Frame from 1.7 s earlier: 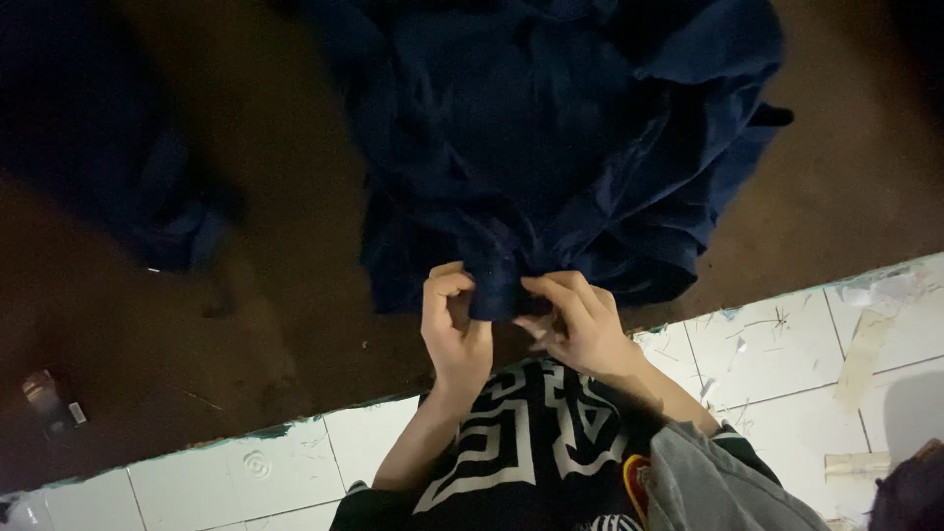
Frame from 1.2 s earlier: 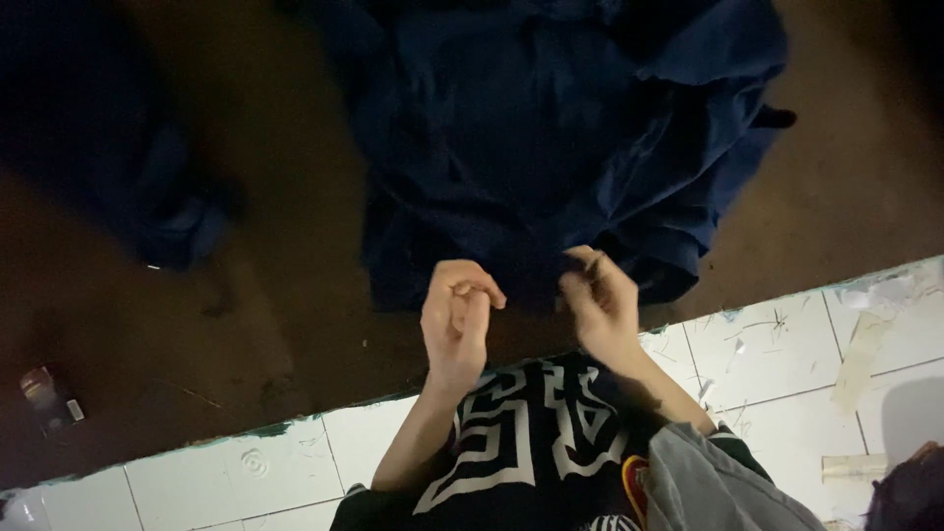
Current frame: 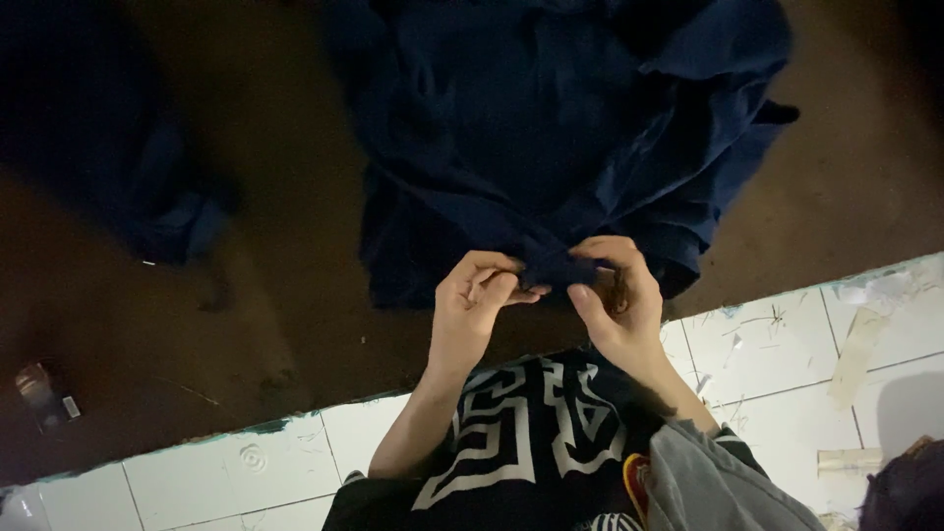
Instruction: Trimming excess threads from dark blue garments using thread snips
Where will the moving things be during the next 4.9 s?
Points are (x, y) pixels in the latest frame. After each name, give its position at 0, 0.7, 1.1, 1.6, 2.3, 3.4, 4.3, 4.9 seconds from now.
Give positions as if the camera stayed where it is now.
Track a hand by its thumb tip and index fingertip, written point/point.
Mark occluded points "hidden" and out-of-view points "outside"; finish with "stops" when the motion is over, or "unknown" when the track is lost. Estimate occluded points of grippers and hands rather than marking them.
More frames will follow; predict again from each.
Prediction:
thread snips: (614, 288) (601, 278) (596, 260) (618, 281) (557, 298) (564, 297) (598, 265) (587, 253)
left hand: (511, 274)/(516, 265) (512, 269)/(514, 263) (535, 283)/(529, 267) (507, 274)/(511, 265) (514, 273)/(511, 276) (520, 275)/(522, 277) (550, 284)/(542, 260) (530, 269)/(535, 265)
right hand: (575, 276)/(582, 253) (560, 266)/(559, 241) (561, 259)/(550, 265) (591, 264)/(598, 256) (554, 305)/(566, 294) (558, 292)/(575, 308) (562, 269)/(560, 271) (537, 262)/(531, 273)

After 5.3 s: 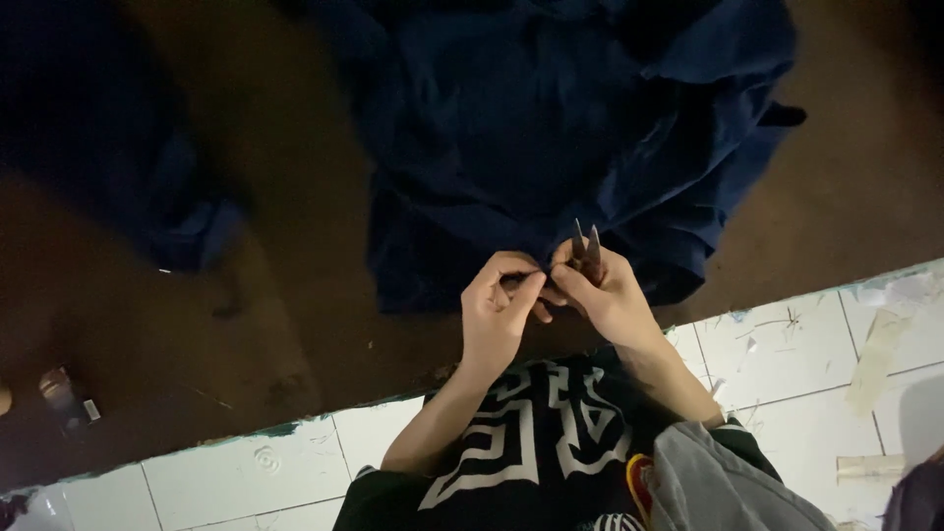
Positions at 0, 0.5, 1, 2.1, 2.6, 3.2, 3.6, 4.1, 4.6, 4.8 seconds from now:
thread snips: (587, 254) (619, 297) (588, 265) (557, 297) (551, 300) (554, 294) (555, 293) (562, 283) (658, 260) (675, 246)
left hand: (534, 277)/(536, 273) (530, 274)/(533, 272) (542, 280)/(545, 275) (528, 277)/(530, 272) (533, 276)/(526, 283) (531, 279)/(529, 281) (535, 280)/(537, 279) (523, 275)/(523, 275) (328, 283)/(329, 274) (313, 284)/(254, 263)
right hand: (546, 267)/(542, 281) (586, 288)/(593, 269) (557, 262)/(554, 273) (566, 298)/(549, 326) (554, 298)/(539, 328) (554, 294)/(544, 316) (549, 296)/(554, 321) (559, 284)/(562, 316) (666, 267)/(627, 254) (645, 250)/(655, 206)

